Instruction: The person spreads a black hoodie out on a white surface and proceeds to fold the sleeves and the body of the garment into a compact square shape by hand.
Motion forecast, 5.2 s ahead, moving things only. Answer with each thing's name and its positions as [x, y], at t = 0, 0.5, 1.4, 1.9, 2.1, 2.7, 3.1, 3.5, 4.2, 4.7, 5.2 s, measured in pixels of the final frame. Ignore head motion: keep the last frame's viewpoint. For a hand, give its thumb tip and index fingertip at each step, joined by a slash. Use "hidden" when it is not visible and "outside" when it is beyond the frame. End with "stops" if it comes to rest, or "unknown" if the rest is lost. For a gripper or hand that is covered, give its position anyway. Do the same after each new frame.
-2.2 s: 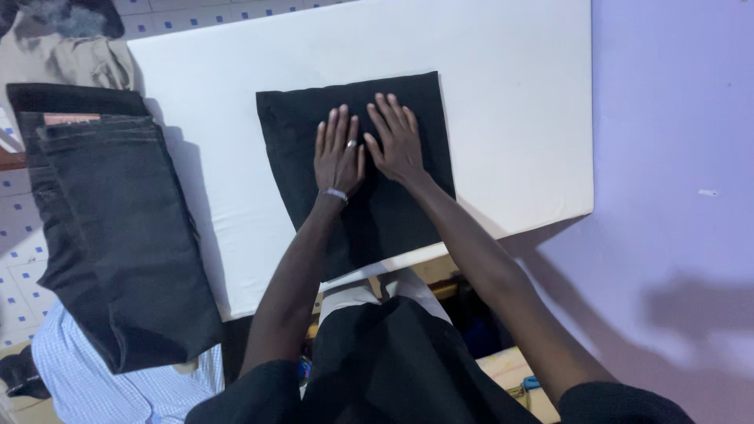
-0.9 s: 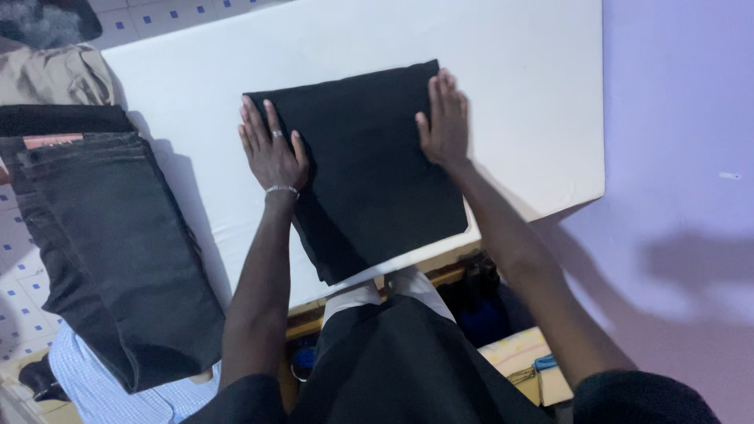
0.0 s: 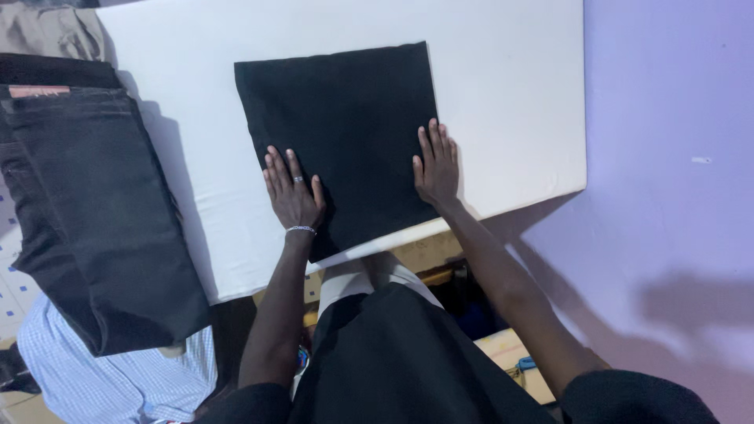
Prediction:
black folded hoodie: [344, 144] [344, 144] [344, 144] [344, 144] [359, 145] [362, 146] [359, 152] [355, 154] [366, 149] [373, 132] [389, 120]
left hand: [316, 177]/[290, 151] [369, 212]/[357, 182] [328, 241]/[308, 219] [389, 241]/[398, 209] [400, 250]/[409, 215] [406, 245]/[417, 216] [401, 245]/[413, 219] [396, 241]/[410, 218] [440, 200]/[442, 166] [449, 192]/[453, 160] [464, 195]/[469, 165]
right hand: [415, 158]/[423, 129] [382, 206]/[386, 176] [451, 224]/[465, 196] [446, 195]/[462, 185] [442, 194]/[457, 184] [446, 199]/[449, 194] [444, 203]/[443, 197] [443, 206]/[442, 204] [448, 181]/[446, 180] [436, 57]/[434, 61] [456, 15]/[440, 21]

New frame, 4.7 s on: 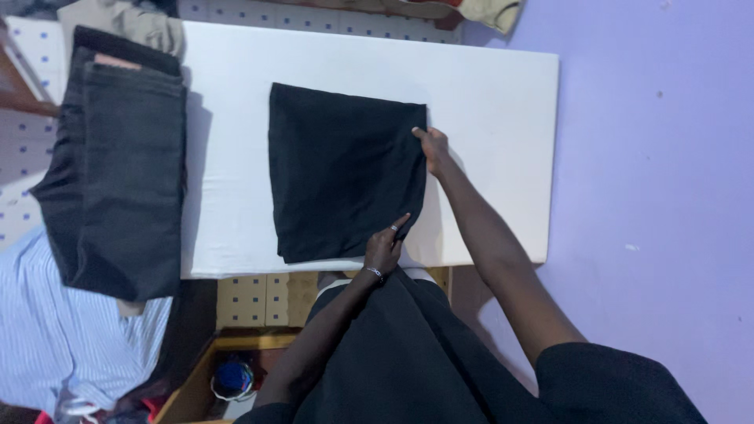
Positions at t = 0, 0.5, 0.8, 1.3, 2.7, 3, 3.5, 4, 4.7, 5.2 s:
black folded hoodie: [345, 174] [354, 162] [411, 138] [339, 177] [387, 174] stops
left hand: [399, 240]/[407, 212] [404, 240]/[412, 213] [418, 245]/[427, 220] [296, 242]/[296, 232] [424, 249]/[424, 237] [421, 249]/[422, 240] [378, 171]/[373, 147] [364, 131]/[355, 99] [375, 147]/[369, 116] [386, 237]/[382, 224]
right hand: [412, 129]/[411, 133] [424, 97]/[414, 100] [455, 40]/[438, 42] [296, 83]/[304, 98] [408, 108]/[409, 115] [407, 111]/[412, 107] [383, 144]/[384, 121] [378, 144]/[383, 110] [382, 144]/[387, 111] [386, 238]/[373, 211]

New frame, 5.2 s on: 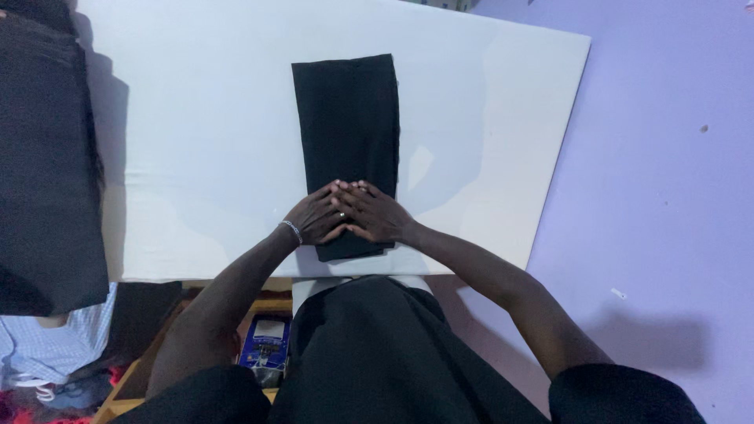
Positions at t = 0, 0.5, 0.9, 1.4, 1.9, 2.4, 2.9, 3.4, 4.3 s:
black folded hoodie: [349, 155] [349, 155] [349, 155] [348, 159] [344, 152] [339, 132] stops
left hand: [347, 227]/[346, 208] [339, 264]/[355, 243] [338, 270]/[360, 243] [327, 248]/[348, 226] [326, 229]/[334, 211] [310, 161]/[306, 160] [308, 140]/[305, 138] [342, 174]/[350, 148] [343, 181]/[339, 138]
right hand: [346, 229]/[334, 198] [368, 265]/[354, 239] [368, 264]/[358, 233] [364, 257]/[354, 225] [381, 239]/[359, 217] [372, 168]/[382, 160] [376, 150]/[385, 144] [371, 150]/[382, 142] [348, 172]/[355, 134]

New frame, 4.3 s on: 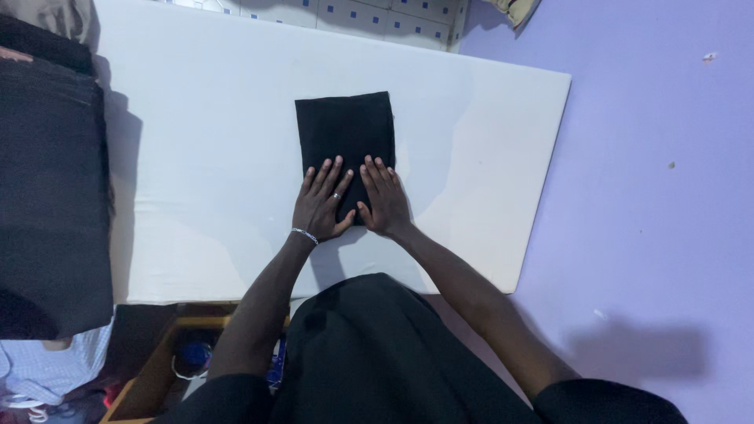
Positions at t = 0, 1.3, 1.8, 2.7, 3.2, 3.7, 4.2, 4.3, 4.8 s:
black folded hoodie: [349, 159] [350, 144] [347, 138] [334, 230] [334, 226] [335, 208] [331, 203] [330, 203] [323, 203]
left hand: [353, 210]/[349, 170] [332, 195]/[342, 158] [332, 189]/[339, 155] [303, 278]/[316, 248] [308, 271]/[309, 243] [309, 214]/[293, 208] [302, 196]/[286, 190] [303, 194]/[286, 190] [322, 221]/[323, 197]
right hand: [359, 201]/[365, 166] [359, 210]/[353, 160] [374, 192]/[351, 164] [351, 286]/[337, 257] [356, 263]/[352, 245] [362, 216]/[371, 209] [359, 194]/[371, 198] [359, 197]/[371, 198] [332, 222]/[340, 199]

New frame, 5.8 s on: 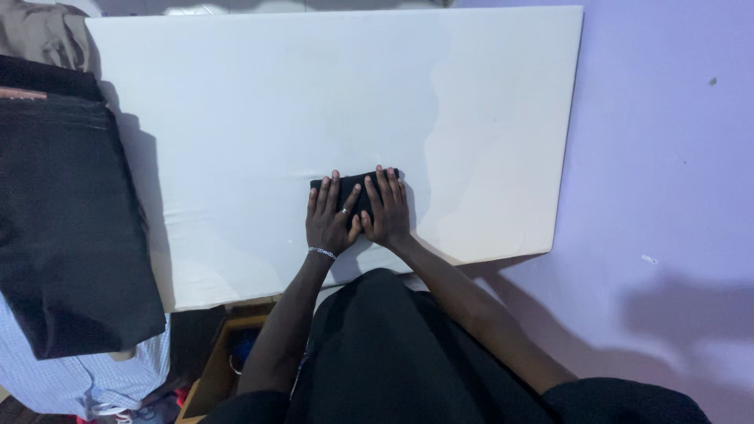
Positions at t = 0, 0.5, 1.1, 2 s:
left hand: [358, 214]/[358, 185] [356, 215]/[357, 184] [357, 212]/[354, 179] [348, 186]/[345, 181]
right hand: [363, 209]/[370, 177] [362, 210]/[369, 176] [361, 222]/[388, 220] [354, 229]/[375, 206]

